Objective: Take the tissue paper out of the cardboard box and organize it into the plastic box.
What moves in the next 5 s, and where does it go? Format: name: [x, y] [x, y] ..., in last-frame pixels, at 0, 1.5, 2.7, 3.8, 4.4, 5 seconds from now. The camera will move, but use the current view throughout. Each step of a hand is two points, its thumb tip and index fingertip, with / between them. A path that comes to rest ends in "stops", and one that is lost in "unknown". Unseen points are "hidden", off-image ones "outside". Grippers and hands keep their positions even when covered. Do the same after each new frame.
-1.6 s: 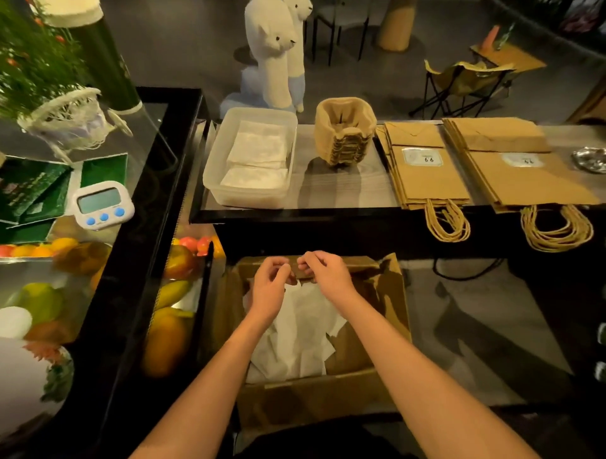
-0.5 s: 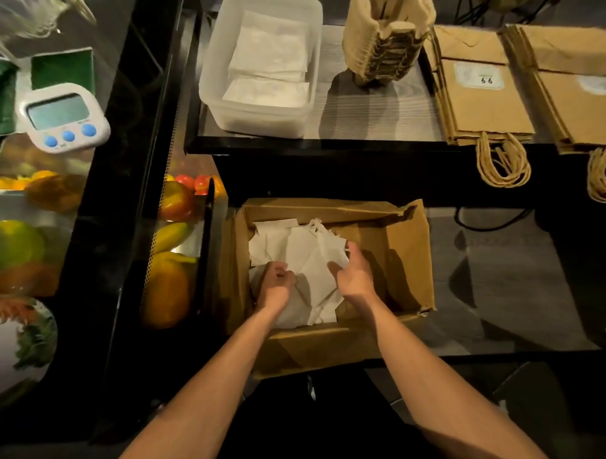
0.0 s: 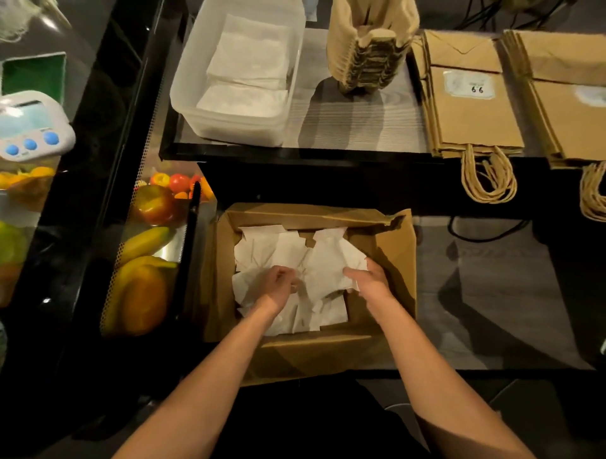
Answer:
bunch of white tissue papers: [327, 265] [309, 289] [300, 284] [301, 269] [290, 274] [291, 270]
left hand: [291, 268]/[295, 272] [300, 269]/[306, 269] [292, 265]/[295, 266] [305, 270]/[304, 266] [267, 249]/[303, 254] [297, 251]/[307, 254]
right hand: [346, 268]/[355, 257] [326, 256]/[327, 250] [320, 261]/[319, 254] [316, 253]/[315, 260] [293, 257]/[295, 235] [296, 257]/[294, 239]

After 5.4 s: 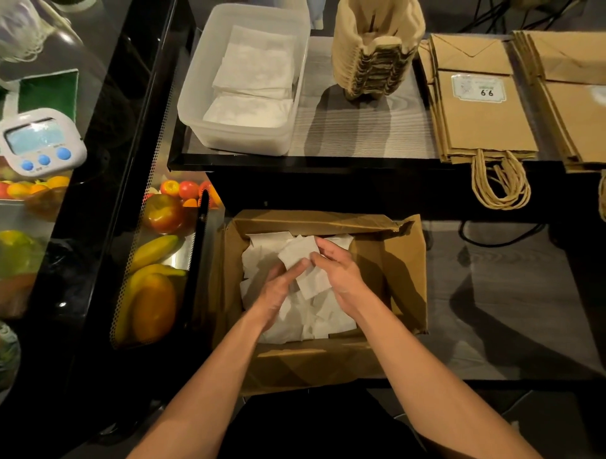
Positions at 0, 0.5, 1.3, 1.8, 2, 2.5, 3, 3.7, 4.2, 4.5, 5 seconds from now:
bunch of white tissue papers: [304, 266] [295, 280] [288, 298] [316, 282] [310, 288] [309, 287] [296, 279] [303, 284] stops
left hand: [308, 256]/[308, 251] [296, 254]/[311, 256] [292, 279]/[295, 275] [294, 259]/[308, 268] [312, 272]/[317, 271] [318, 280]/[311, 273] [297, 275]/[284, 276] [291, 268]/[301, 271] [289, 267]/[295, 269] [294, 268]/[298, 270] [301, 265]/[300, 269]
right hand: [308, 253]/[307, 241] [309, 259]/[302, 244] [331, 289]/[334, 279] [331, 274]/[331, 257] [327, 285]/[329, 263] [324, 274]/[330, 260] [339, 268]/[336, 263] [327, 269]/[330, 265] [336, 261]/[337, 255] [328, 267]/[338, 261] [311, 269]/[308, 260]

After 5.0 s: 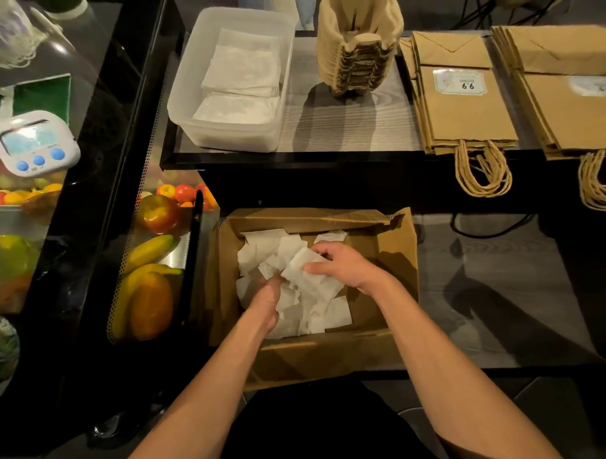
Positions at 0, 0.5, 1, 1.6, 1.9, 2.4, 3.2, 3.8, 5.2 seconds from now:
bunch of white tissue papers: [296, 276] [288, 280] [294, 280] [300, 282] [297, 280] [298, 280] [297, 277] [298, 279] [288, 293]
left hand: [295, 260]/[294, 265] [285, 257]/[291, 260] [294, 255]/[296, 258] [300, 266]/[307, 263] [293, 264]/[302, 264] [313, 266]/[308, 264] [301, 262]/[295, 262] [306, 264]/[312, 263] [295, 280]/[302, 276]
right hand: [304, 263]/[301, 255] [300, 267]/[297, 254] [298, 270]/[299, 256] [304, 274]/[305, 257] [313, 275]/[314, 262] [316, 264]/[318, 252] [325, 264]/[328, 255] [314, 267]/[315, 262] [329, 272]/[338, 253]

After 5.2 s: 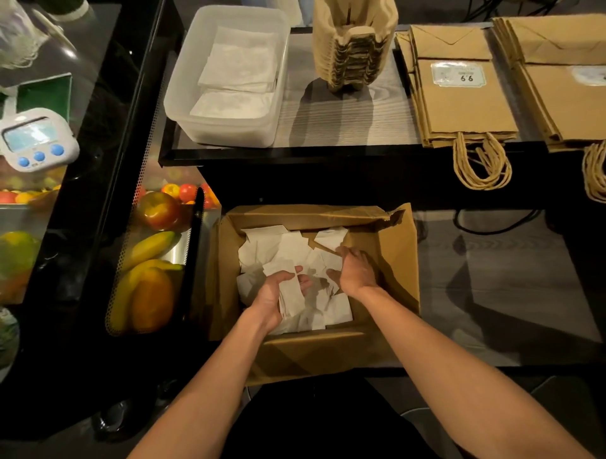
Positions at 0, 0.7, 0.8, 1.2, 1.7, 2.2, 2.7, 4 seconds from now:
bunch of white tissue papers: [287, 289] [302, 279] [309, 273] [322, 272] [322, 270] [318, 261] [311, 269] [314, 277]
left hand: [294, 276]/[302, 272] [305, 255]/[318, 262] [302, 243]/[329, 255] [327, 256]/[333, 258] [322, 262]/[330, 257] [310, 241]/[326, 244] [315, 255]/[325, 257] [329, 274]/[323, 269]
right hand: [329, 269]/[338, 249] [345, 250]/[346, 243] [340, 252]/[338, 249] [339, 258]/[334, 251] [338, 254]/[333, 248] [338, 243]/[337, 237] [337, 240]/[351, 233] [333, 261]/[338, 262]

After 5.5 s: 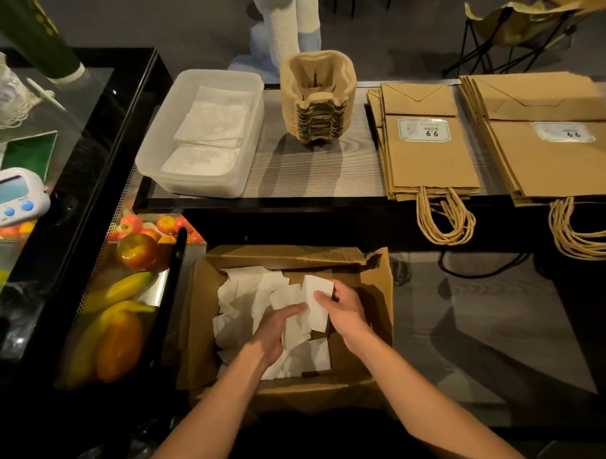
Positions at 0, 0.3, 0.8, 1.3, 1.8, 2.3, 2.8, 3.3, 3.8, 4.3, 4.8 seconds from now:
bunch of white tissue papers: [294, 314] [298, 316] [292, 324] [271, 327] [263, 337] [257, 334] [259, 334] [282, 319] [282, 322] [271, 324] [247, 326]
left hand: [312, 302]/[298, 296] [279, 287]/[307, 295] [293, 300]/[310, 303] [275, 313]/[285, 310] [267, 322]/[277, 324] [261, 319]/[270, 319] [263, 319]/[272, 318] [266, 296]/[291, 303] [286, 302]/[299, 306] [276, 308]/[290, 309] [254, 316]/[260, 308]
right hand: [316, 290]/[322, 277] [294, 299]/[298, 278] [290, 305]/[291, 279] [292, 308]/[298, 288] [300, 372]/[306, 365] [296, 333]/[298, 321] [307, 327]/[312, 312] [290, 316]/[298, 305] [286, 311]/[293, 305] [276, 309]/[277, 306] [262, 299]/[276, 277]

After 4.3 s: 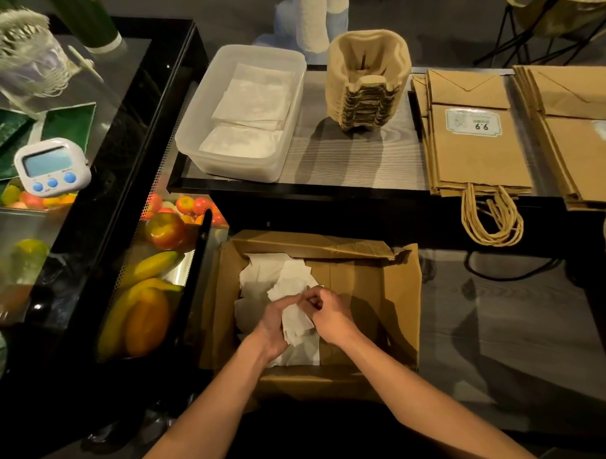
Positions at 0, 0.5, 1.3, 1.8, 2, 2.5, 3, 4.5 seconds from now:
bunch of white tissue papers: [294, 312] [269, 312] [290, 314] [288, 315] [289, 315] [288, 313] [291, 314] [314, 308]
left hand: [301, 296]/[314, 298] [277, 303]/[282, 295] [295, 300]/[304, 300] [293, 303]/[302, 301] [294, 302]/[303, 300] [293, 300]/[303, 300] [295, 303]/[306, 302] [317, 300]/[335, 300]
right hand: [301, 298]/[301, 295] [284, 287]/[298, 265] [350, 304]/[357, 282] [343, 313]/[335, 288] [344, 298]/[338, 288] [331, 310]/[323, 289] [319, 300]/[322, 280] [322, 291]/[327, 256]

